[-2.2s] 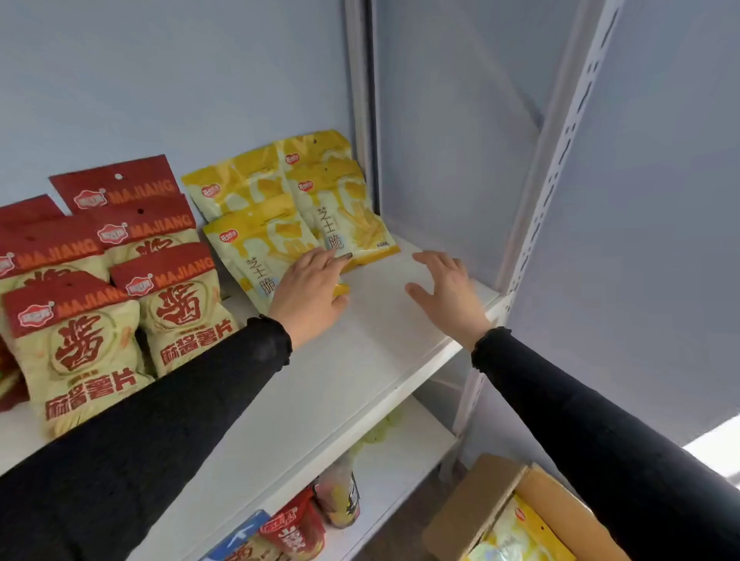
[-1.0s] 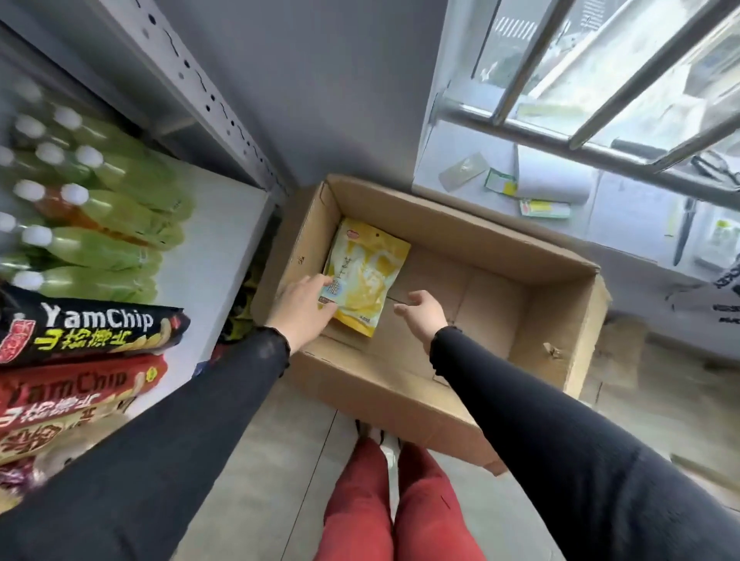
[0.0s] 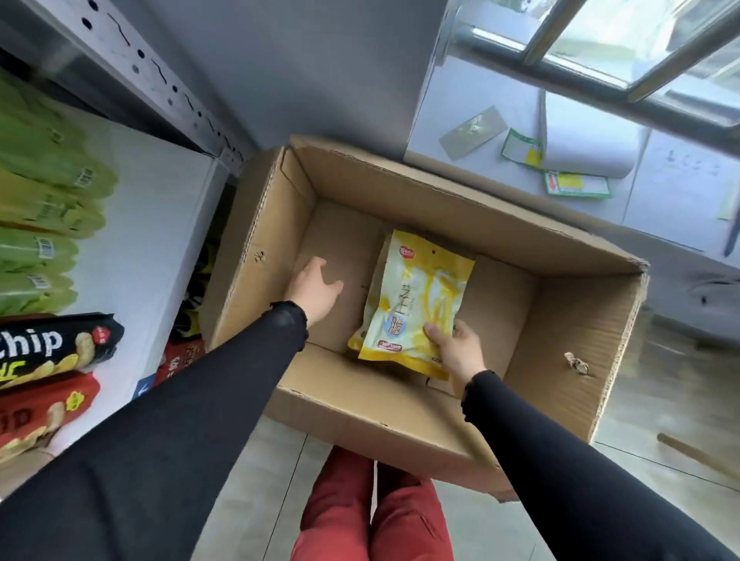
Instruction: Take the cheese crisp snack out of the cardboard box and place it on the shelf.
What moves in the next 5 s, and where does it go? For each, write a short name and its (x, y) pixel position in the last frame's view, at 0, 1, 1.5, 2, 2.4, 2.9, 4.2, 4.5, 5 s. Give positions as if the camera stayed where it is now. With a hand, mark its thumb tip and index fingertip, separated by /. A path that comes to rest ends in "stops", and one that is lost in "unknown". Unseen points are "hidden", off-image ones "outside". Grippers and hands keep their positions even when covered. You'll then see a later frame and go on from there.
yellow cheese crisp bag: (416, 303) (472, 331) outside hidden hidden hidden hidden hidden hidden
yellow cheese crisp bag: (372, 303) (401, 299) hidden hidden hidden hidden hidden hidden hidden
left hand: (340, 282)/(325, 263) (363, 298)/(365, 300) outside unknown
right hand: (426, 327)/(432, 324) (487, 351)/(486, 344) (238, 246)/(198, 176) unknown

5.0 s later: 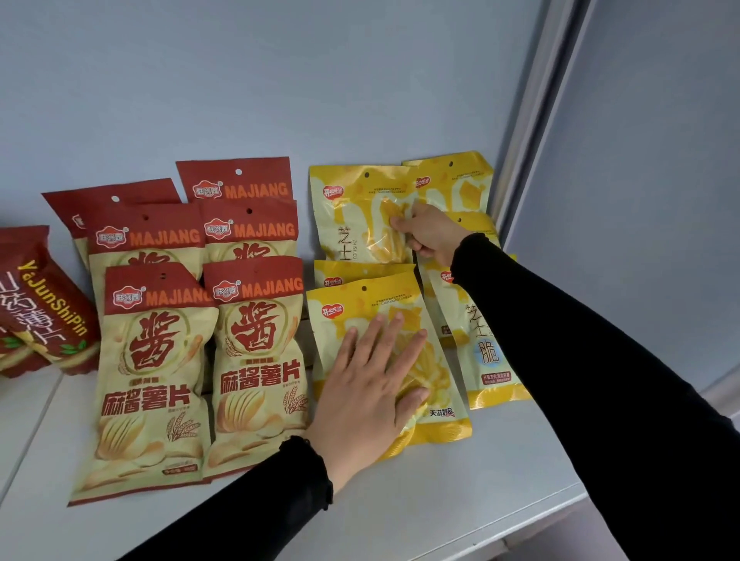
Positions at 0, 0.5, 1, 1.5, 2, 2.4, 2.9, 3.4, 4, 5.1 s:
yellow cheese crisp bag: (481, 338) (481, 338) (481, 338) (481, 338) (481, 338) (481, 338) (503, 327) (485, 316) (474, 323) (474, 323)
yellow cheese crisp bag: (363, 216) (348, 197) stops
yellow cheese crisp bag: (363, 272) (360, 273) (354, 240) (353, 238) (350, 243) stops
left hand: (425, 383)/(421, 328) (427, 386)/(424, 337) (434, 373)/(425, 324) (416, 364)/(413, 315) (414, 371)/(411, 323) (425, 372)/(418, 318) (508, 419)/(522, 364) (490, 397)/(500, 351) (438, 326)/(441, 314) (123, 417)/(126, 344)
right hand: (393, 221)/(402, 219) (390, 257)/(397, 252) (391, 215)/(395, 213) (386, 215)/(394, 223) (382, 220)/(384, 216) (460, 224)/(458, 207) (491, 258)/(500, 261) (475, 245)/(482, 238) (428, 260)/(428, 240) (168, 335)/(201, 294)

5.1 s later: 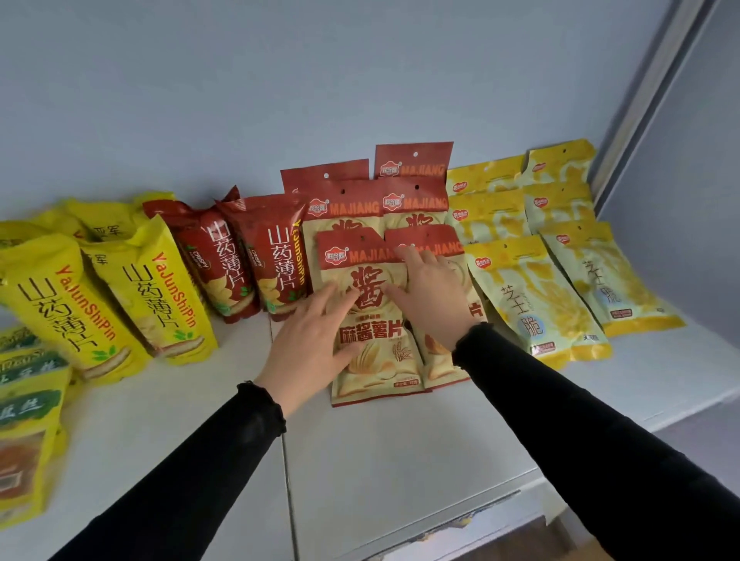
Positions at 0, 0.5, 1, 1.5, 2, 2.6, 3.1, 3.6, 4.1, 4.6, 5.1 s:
dark red yam chip bag: (217, 261) (217, 261) (217, 261) (217, 261) (217, 261) (225, 272) (200, 234) stops
yellow yam chip bag: (69, 308) (69, 308) (69, 308) (69, 308) (69, 308) (69, 308) (69, 308) (57, 313) (61, 310) (50, 315) (50, 315)
yellow-green shredded potato packet: (23, 445) (23, 445) (23, 445) (23, 445) (23, 445) (23, 445) (23, 445) (23, 445) (23, 445) (23, 445) outside
left hand: (365, 340)/(354, 287) (363, 347)/(351, 294) (416, 366)/(405, 309) (406, 354)/(398, 302) (258, 298)/(248, 245) (196, 209)/(202, 200) (147, 210)/(142, 160) (79, 357)/(11, 316) (94, 353)/(52, 315) outside outside
right hand: (385, 280)/(400, 250) (374, 284)/(376, 251) (424, 321)/(428, 279) (427, 298)/(428, 268) (294, 255)/(314, 189) (269, 233)/(266, 194) (236, 233)/(246, 191) (166, 350)/(204, 294) (166, 344)/(205, 301) (43, 430)/(60, 387) outside

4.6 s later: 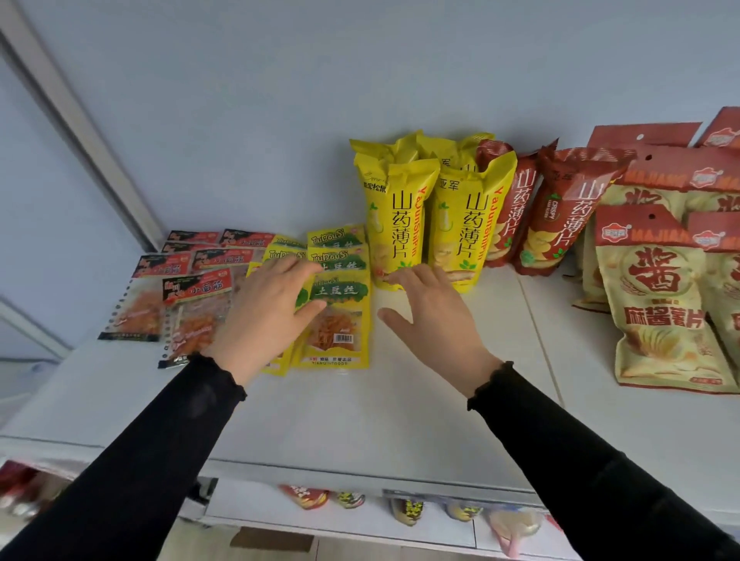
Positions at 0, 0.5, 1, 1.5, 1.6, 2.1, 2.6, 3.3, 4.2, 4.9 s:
yellow-green shredded potato packet: (273, 324) (257, 324) (250, 330) (254, 337) (252, 337) (234, 332) stops
yellow-green shredded potato packet: (336, 320) (318, 325) (316, 330) (321, 341) (320, 340) (302, 341) stops
red and black spicy snack packet: (194, 315) (194, 315) (194, 315) (194, 315) (194, 315) (194, 315) (194, 315) (187, 323) (215, 328) (181, 324)
left hand: (325, 299)/(320, 268) (258, 323)/(272, 289) (273, 295)/(281, 265) (285, 300)/(289, 271) (285, 301)/(290, 273) (296, 275)/(304, 255) (238, 267)/(251, 238) (147, 311)/(158, 277) (168, 286)/(187, 261) (128, 324)/(141, 301)
right hand: (383, 310)/(391, 282) (312, 321)/(319, 289) (311, 280)/(317, 255) (315, 286)/(325, 269) (314, 287)/(325, 270) (321, 269)/(329, 250) (278, 253)/(289, 234) (160, 321)/(184, 294) (190, 301)/(214, 276) (149, 353)/(187, 319)

